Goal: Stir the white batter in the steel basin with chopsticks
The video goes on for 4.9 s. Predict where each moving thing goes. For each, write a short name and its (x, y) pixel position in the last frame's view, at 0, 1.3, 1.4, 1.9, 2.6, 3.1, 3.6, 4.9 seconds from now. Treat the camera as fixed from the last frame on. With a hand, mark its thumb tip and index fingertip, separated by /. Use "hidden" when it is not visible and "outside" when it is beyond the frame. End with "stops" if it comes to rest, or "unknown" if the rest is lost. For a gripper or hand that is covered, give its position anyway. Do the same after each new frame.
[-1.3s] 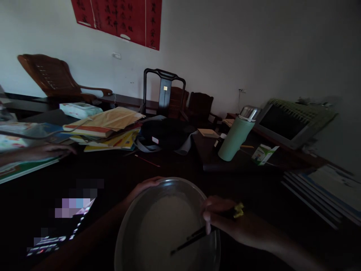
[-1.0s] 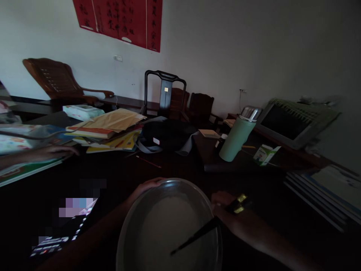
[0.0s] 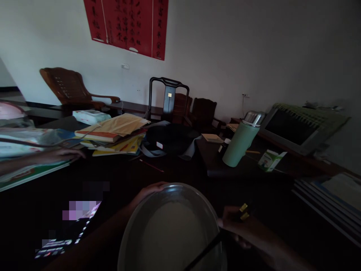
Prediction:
pair of black chopsticks with gold bands: (217, 239) (203, 234) (201, 225) (224, 222) (214, 204) (210, 242) (218, 204) (205, 233)
right hand: (214, 220)/(228, 228) (206, 216)/(213, 228) (203, 210)/(208, 223) (225, 210)/(233, 215) (216, 197)/(221, 205) (212, 229)/(218, 234) (221, 197)/(225, 204) (210, 226)/(212, 230)

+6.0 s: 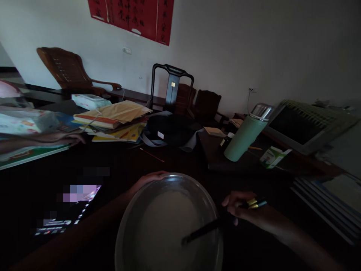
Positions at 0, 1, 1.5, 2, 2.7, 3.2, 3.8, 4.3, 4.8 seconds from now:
pair of black chopsticks with gold bands: (224, 221) (203, 225) (222, 221) (206, 204) (204, 205) (212, 235) (220, 217) (210, 203) (204, 230)
right hand: (224, 210)/(228, 215) (208, 219)/(209, 220) (223, 211)/(228, 216) (209, 203)/(210, 207) (205, 205)/(205, 208) (217, 229)/(218, 231) (223, 208)/(228, 215) (212, 201)/(213, 205) (209, 227)/(209, 228)

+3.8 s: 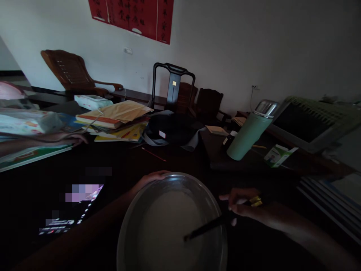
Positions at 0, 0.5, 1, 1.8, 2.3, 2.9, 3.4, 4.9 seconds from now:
pair of black chopsticks with gold bands: (224, 218) (213, 203) (207, 232) (202, 214) (217, 238) (234, 223) (214, 200) (227, 241)
right hand: (227, 209)/(232, 215) (215, 201)/(216, 205) (212, 229)/(212, 229) (207, 213)/(206, 215) (223, 238)/(221, 236) (233, 217)/(234, 222) (215, 201)/(214, 207) (230, 238)/(229, 244)

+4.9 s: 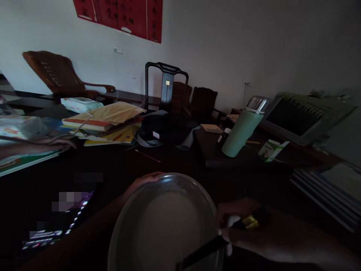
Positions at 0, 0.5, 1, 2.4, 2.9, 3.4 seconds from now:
pair of black chopsticks with gold bands: (221, 240) (211, 198) (194, 233) (221, 210) (226, 227) (220, 239)
right hand: (224, 236)/(223, 243) (211, 197)/(211, 203) (200, 233)/(198, 231) (214, 208)/(215, 218) (222, 218)/(221, 223) (220, 228)/(220, 231)

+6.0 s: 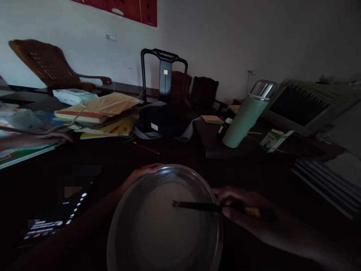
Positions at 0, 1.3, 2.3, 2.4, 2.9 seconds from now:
pair of black chopsticks with gold bands: (221, 209) (210, 199) (215, 202) (227, 210) (229, 219)
right hand: (219, 213)/(213, 208) (211, 205)/(206, 200) (214, 204)/(210, 207) (219, 206)/(218, 213) (219, 212)/(219, 222)

